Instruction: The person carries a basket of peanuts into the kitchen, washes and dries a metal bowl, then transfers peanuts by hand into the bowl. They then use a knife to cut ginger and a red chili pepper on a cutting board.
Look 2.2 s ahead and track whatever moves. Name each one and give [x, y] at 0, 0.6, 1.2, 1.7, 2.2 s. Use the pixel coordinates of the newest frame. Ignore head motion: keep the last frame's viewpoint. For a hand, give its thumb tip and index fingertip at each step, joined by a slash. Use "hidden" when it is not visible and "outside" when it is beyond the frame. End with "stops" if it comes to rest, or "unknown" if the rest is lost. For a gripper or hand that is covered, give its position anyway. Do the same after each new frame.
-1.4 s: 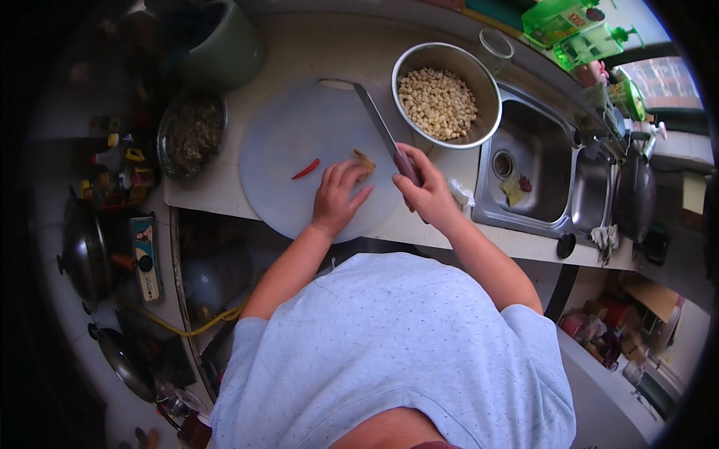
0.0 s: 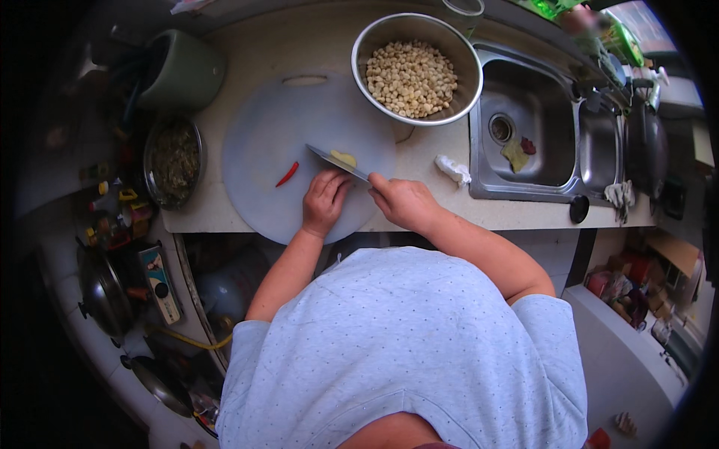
kitchen knife: [354, 172] [382, 188] [369, 180] [350, 169] [361, 179]
right hand: [374, 194]/[379, 187] [408, 218]/[410, 207] [396, 208]/[398, 198] [373, 191]/[376, 185] [384, 207]/[387, 197]

